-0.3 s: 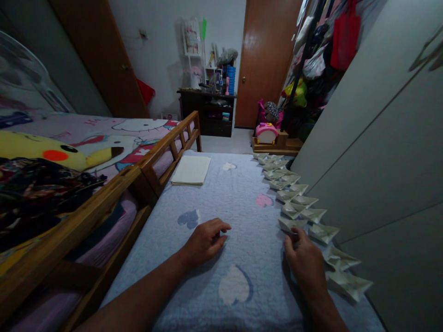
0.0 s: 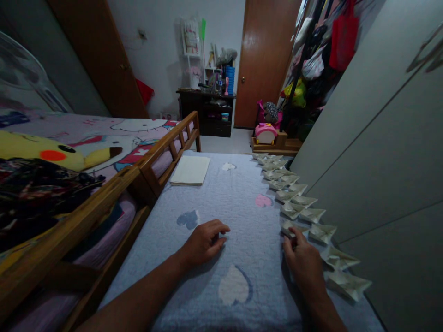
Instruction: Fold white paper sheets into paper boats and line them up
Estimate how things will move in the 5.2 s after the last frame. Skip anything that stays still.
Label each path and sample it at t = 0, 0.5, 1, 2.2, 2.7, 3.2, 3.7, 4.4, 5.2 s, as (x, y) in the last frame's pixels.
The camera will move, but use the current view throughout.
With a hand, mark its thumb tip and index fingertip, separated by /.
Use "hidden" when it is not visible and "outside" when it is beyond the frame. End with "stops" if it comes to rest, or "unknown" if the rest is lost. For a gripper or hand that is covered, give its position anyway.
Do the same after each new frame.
left hand: (222, 239)/(229, 235) (223, 241)/(229, 237) (223, 242)/(229, 238) (223, 244)/(229, 241) (223, 244)/(228, 241) (221, 252)/(227, 249) (196, 187)/(200, 181) (201, 185)/(198, 182) (201, 183)/(199, 182)
right hand: (287, 237)/(287, 230) (288, 235)/(285, 235) (295, 232)/(293, 233) (294, 232)/(295, 229) (253, 236)/(251, 231) (231, 217)/(229, 213) stops

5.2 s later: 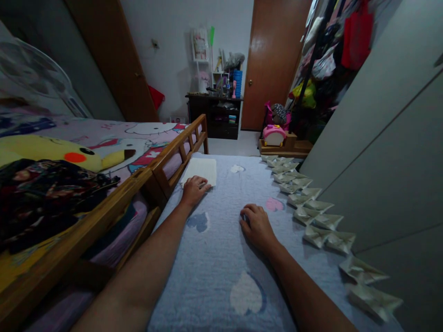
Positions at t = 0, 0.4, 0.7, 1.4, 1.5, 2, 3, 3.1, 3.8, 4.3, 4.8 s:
white paper sheet with handwriting: (201, 172) (202, 172) (202, 172) (203, 172) (203, 172) (205, 176) (233, 217) (232, 220) (236, 232) (240, 234) (236, 234)
left hand: (210, 185)/(208, 184) (211, 187)/(208, 184) (211, 186)/(208, 184) (207, 185)/(207, 186) (206, 185)/(207, 186) (202, 181)/(204, 180) (233, 226)/(234, 227) (228, 215)/(230, 216) (212, 191)/(216, 193) (210, 197)/(218, 193) (227, 246)/(233, 250)
right hand: (244, 220)/(240, 216) (243, 220)/(240, 216) (243, 220)/(240, 216) (243, 221)/(240, 217) (243, 221)/(240, 217) (242, 222)/(242, 212) (245, 229)/(234, 229) (247, 231)/(235, 232) (264, 248)/(244, 243) (266, 253)/(249, 245) (262, 251)/(251, 243)

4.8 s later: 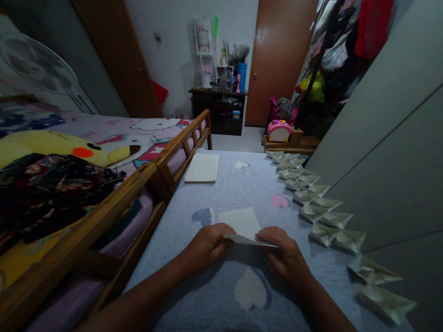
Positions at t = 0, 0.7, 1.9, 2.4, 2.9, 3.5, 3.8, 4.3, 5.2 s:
left hand: (232, 242)/(237, 246) (228, 234)/(227, 215) (223, 237)/(228, 230) (221, 238)/(227, 224) (221, 241)/(228, 229) (220, 239)/(227, 224) stops
right hand: (268, 248)/(256, 240) (260, 236)/(254, 235) (258, 230)/(254, 232) stops

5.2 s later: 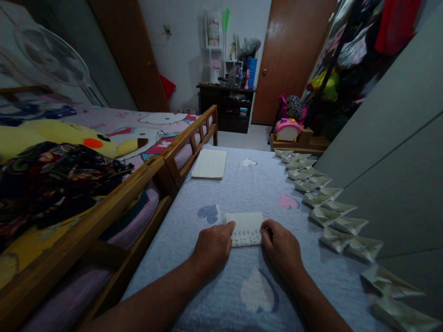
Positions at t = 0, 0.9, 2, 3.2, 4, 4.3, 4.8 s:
left hand: (227, 238)/(234, 224) (227, 237)/(234, 223) (227, 236)/(233, 223) (224, 253)/(239, 246) (220, 253)/(227, 249) unknown
right hand: (266, 232)/(261, 231) (266, 232)/(262, 230) (266, 232)/(261, 230) (245, 237)/(253, 232) (271, 239)/(266, 217) (277, 239)/(270, 216) (261, 242)/(254, 242)

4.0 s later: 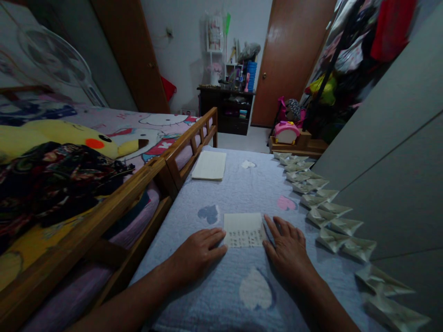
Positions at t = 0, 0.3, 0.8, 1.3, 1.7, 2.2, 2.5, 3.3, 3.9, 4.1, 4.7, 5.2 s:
right hand: (269, 239)/(264, 218) (275, 239)/(268, 217) (260, 241)/(253, 242) (268, 232)/(263, 219) (266, 241)/(262, 241) (264, 239)/(259, 243) (261, 232)/(259, 230) stops

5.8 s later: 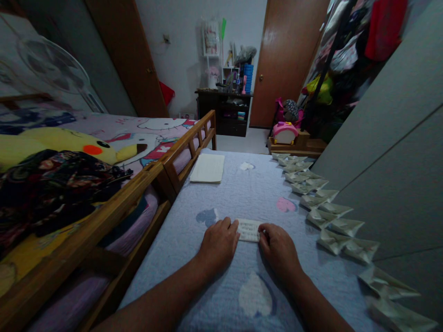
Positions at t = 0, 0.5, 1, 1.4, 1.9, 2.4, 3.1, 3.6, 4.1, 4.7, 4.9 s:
left hand: (236, 233)/(238, 223) (236, 233)/(239, 224) (234, 238)/(234, 233) (236, 237)/(236, 236) (236, 235)/(233, 238) (231, 233)/(234, 230) (236, 233)/(240, 233) stops
right hand: (263, 235)/(258, 234) (249, 243)/(240, 242) (251, 241)/(244, 240) (253, 242)/(244, 241) (251, 242)/(244, 242) (240, 256)/(235, 237) (238, 264)/(235, 238) (250, 264)/(246, 241) (268, 262)/(262, 244) (260, 235)/(253, 219) (266, 234)/(259, 235)

